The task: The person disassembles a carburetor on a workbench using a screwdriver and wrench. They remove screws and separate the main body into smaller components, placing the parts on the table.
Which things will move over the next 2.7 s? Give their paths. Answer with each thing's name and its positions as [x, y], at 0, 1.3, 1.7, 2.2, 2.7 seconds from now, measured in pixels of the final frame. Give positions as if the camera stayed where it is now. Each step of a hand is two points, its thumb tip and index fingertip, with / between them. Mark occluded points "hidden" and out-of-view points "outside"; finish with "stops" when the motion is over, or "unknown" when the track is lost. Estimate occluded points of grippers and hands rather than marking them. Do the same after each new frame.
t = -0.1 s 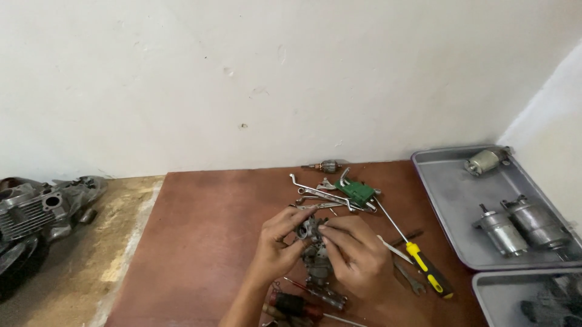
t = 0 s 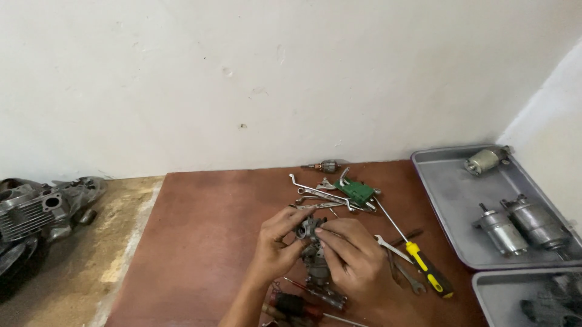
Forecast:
left hand: [313, 241]/[315, 209] [303, 231]/[305, 201] [312, 232]/[306, 206] [321, 242]/[319, 205] [314, 237]/[312, 204]
right hand: [323, 242]/[319, 230] [314, 261]/[311, 222] [317, 242]/[325, 224] [319, 241]/[325, 227] [315, 247]/[318, 233]

